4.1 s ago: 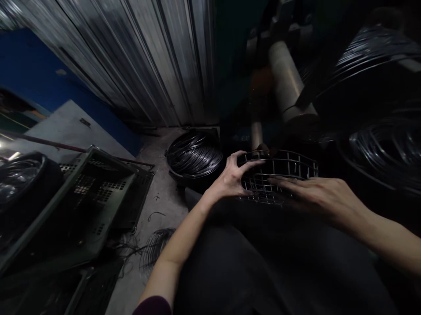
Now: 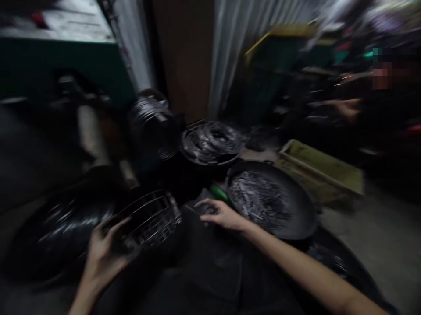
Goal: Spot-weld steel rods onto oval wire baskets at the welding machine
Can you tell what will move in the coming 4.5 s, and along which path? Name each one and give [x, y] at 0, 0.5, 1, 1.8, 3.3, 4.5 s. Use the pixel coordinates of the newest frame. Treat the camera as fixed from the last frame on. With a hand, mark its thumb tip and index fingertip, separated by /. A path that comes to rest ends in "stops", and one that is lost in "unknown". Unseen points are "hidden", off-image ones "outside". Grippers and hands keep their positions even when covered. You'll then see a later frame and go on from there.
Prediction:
oval wire basket: [145, 224] [150, 222] [142, 215] [143, 213] [135, 207] [140, 213]
left hand: [142, 242]/[134, 218] [151, 246]/[142, 217] [148, 233]/[137, 204] [143, 229]/[132, 199] [129, 225]/[93, 201] [146, 226]/[133, 200]
right hand: [199, 220]/[197, 213] [151, 236]/[156, 226] [142, 225]/[142, 223] [155, 210]/[144, 211] unknown

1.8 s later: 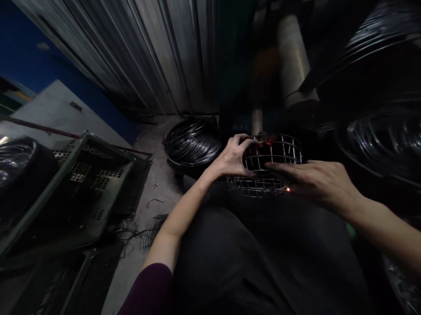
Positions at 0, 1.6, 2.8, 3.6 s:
oval wire basket: [266, 166] [258, 156] [260, 164] [257, 160]
left hand: [255, 179]/[260, 147] [242, 167]/[229, 130] [259, 179]/[262, 149] [261, 164]/[258, 132]

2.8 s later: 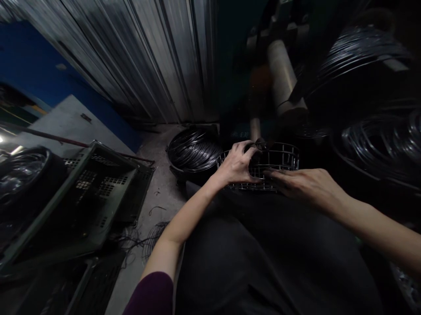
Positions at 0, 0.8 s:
left hand: [259, 181]/[260, 153] [260, 167]/[256, 137]

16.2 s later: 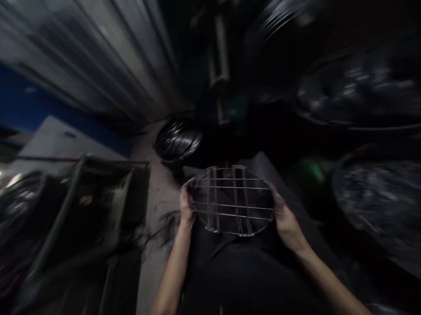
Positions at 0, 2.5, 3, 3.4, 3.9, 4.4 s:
oval wire basket: [232, 201] hidden hidden hidden [249, 187] [248, 186]
oval wire ring: hidden [167, 124] [142, 96] [228, 165] [236, 188] [246, 187]
left hand: [186, 186]/[194, 178] [157, 127]/[155, 122] [134, 111]/[136, 110] [228, 201]/[238, 195] [194, 197]/[193, 193] [201, 175]/[205, 172]

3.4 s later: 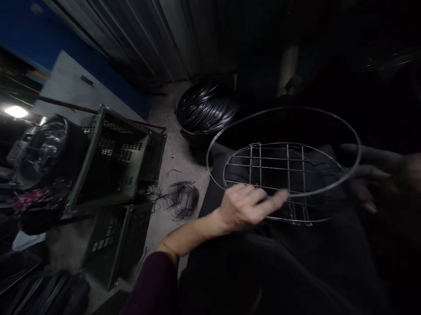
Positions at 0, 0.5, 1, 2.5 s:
oval wire basket: hidden [285, 181] [286, 180] [291, 189]
oval wire ring: [284, 153] [265, 178] [285, 182] [290, 191]
left hand: [271, 198]/[288, 194] [214, 177]/[213, 171] [229, 156]/[233, 152] [231, 159]/[237, 155]

